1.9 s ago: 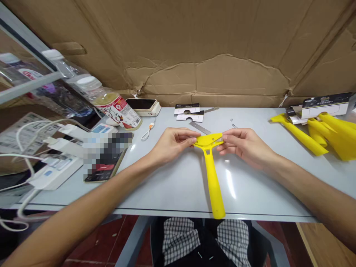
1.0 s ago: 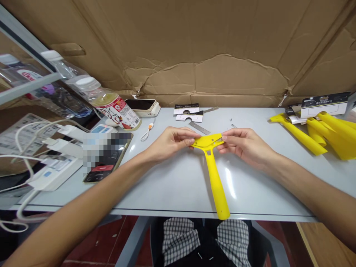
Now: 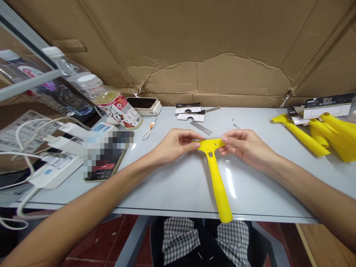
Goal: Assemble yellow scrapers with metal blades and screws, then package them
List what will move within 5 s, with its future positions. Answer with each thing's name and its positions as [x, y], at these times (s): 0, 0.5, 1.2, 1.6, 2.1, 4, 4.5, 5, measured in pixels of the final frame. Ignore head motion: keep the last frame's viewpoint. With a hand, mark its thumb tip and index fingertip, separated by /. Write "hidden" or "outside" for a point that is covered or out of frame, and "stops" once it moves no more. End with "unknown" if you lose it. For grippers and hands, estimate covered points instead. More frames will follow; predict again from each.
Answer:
yellow scraper with blade: [216, 174] [219, 173] [221, 173] [222, 173] [222, 174] [219, 173] [226, 185] [228, 186]
small metal nut: hidden hidden hidden hidden hidden [241, 144] [228, 146] [210, 154]
left hand: [202, 145]/[204, 142] [202, 139]/[201, 142] [205, 142]/[202, 148] [204, 144]/[201, 150] [204, 142]/[201, 149] [202, 143]/[200, 151] [209, 151]/[206, 160] [211, 151]/[208, 161]
right hand: [220, 138]/[220, 140] [222, 141]/[227, 138] [221, 139]/[224, 133] [222, 140]/[225, 132] [222, 141]/[225, 133] [242, 147]/[251, 153] [231, 146]/[231, 150] [214, 153]/[213, 157]

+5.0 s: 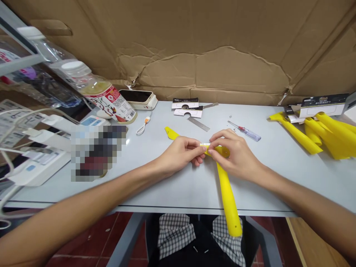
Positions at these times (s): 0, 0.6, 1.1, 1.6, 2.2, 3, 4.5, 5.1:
yellow scraper with blade: [225, 183] [225, 183] [222, 175] [221, 175] [207, 163] [199, 159] [190, 152] [190, 155]
left hand: [208, 147]/[205, 158] [207, 148]/[205, 157] [204, 141]/[201, 152] [204, 141]/[201, 150] [214, 159]/[209, 135] [207, 162]/[215, 147] [202, 149]/[193, 156] [201, 148]/[190, 157]
right hand: [211, 150]/[210, 153] [225, 151]/[208, 153] [219, 143]/[215, 137] [218, 143]/[217, 136] [218, 137]/[223, 130] [213, 142]/[218, 134] [240, 142]/[236, 141] [240, 143]/[237, 147]

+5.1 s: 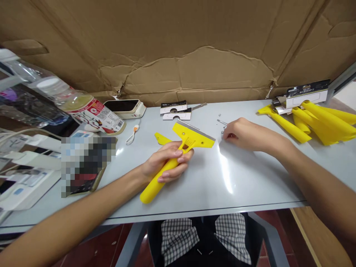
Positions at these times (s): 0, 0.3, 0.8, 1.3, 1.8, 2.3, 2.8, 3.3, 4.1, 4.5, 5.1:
yellow scraper with blade: [176, 159] [176, 160] [182, 163] [183, 163] [184, 164] [180, 160] [173, 155] [173, 156] [175, 157] [178, 159] [179, 159]
small clear-handled screwdriver: [224, 123] [224, 123] [224, 123] [224, 123] [224, 123] [224, 123] [224, 123] [233, 125] [220, 135] [220, 133] [219, 131]
small metal screw: [223, 135] [217, 136] [207, 147] [207, 148] [207, 149] [204, 142] [194, 131] [196, 133] [196, 134] stops
left hand: [186, 151]/[177, 161] [188, 155]/[180, 164] [195, 158]/[190, 164] [196, 160]/[193, 164] [198, 160]/[192, 165] [192, 152]/[186, 161] [187, 142]/[179, 149] [187, 143]/[179, 150] [189, 144]/[182, 152] [193, 147]/[186, 153] [194, 148]/[187, 152]
right hand: [230, 140]/[228, 144] [219, 137]/[219, 136] [210, 148]/[207, 148] [210, 147]/[206, 143] [211, 146]/[206, 143] [212, 134]/[216, 133] [228, 125]/[227, 121] [233, 128]/[229, 127] [220, 137]/[214, 137] [220, 135]/[213, 136] [219, 132]/[217, 133]

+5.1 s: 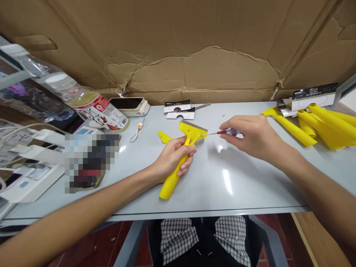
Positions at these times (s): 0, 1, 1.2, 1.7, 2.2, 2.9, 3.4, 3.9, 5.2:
right hand: [223, 133]/[222, 134] [224, 131]/[222, 135] [226, 135]/[220, 135] [223, 133]/[221, 135] [229, 136]/[224, 131] [229, 132]/[226, 127] [230, 138]/[227, 131] [230, 138]/[228, 130] [228, 137]/[225, 128]

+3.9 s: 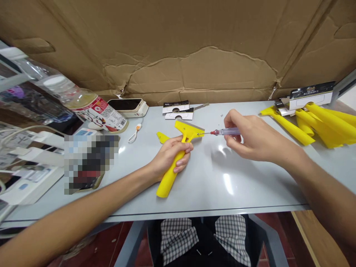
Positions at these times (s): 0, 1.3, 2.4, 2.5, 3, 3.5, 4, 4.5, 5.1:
small clear-handled screwdriver: [221, 132] [220, 130] [220, 131] [220, 132] [223, 133] [231, 129] [242, 125] [244, 122] hidden
left hand: [193, 145]/[185, 151] [193, 145]/[186, 151] [193, 144]/[186, 150] [194, 145]/[187, 151] [196, 146]/[188, 152] [192, 140]/[194, 130] [198, 145]/[193, 139] [198, 145]/[193, 141] [199, 147]/[195, 144]
right hand: [227, 138]/[226, 130] [226, 137]/[222, 128] [219, 131]/[224, 133] [219, 131]/[226, 134] [220, 129]/[227, 140] [230, 130]/[229, 133] [242, 126]/[240, 127] [244, 126]/[243, 124] [231, 129]/[227, 132]

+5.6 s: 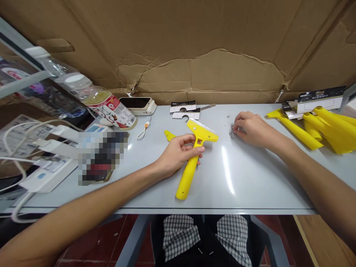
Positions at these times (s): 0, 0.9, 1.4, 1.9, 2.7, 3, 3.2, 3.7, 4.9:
yellow scraper with blade: [194, 157] [196, 161] [196, 161] [195, 159] [189, 150] [190, 150] [190, 151] [190, 151] [191, 157]
small metal nut: [195, 128] [201, 134] [201, 135] [199, 132] [199, 127] hidden hidden hidden hidden
small metal nut: [233, 131] [213, 145] [213, 144] [212, 143] [209, 139] hidden hidden hidden hidden
left hand: [207, 149]/[202, 146] [210, 158]/[205, 151] [210, 158]/[205, 151] [209, 155]/[204, 149] [199, 145]/[196, 139] [201, 152]/[206, 143] [195, 152]/[207, 144] [194, 152]/[205, 144] [203, 146]/[201, 141]
right hand: [236, 130]/[235, 133] [216, 145]/[214, 147] [216, 144]/[215, 146] [220, 138]/[218, 141] [221, 144]/[210, 135] [218, 144]/[213, 135] [217, 147]/[212, 137] [217, 147]/[213, 136] [221, 139]/[219, 142]

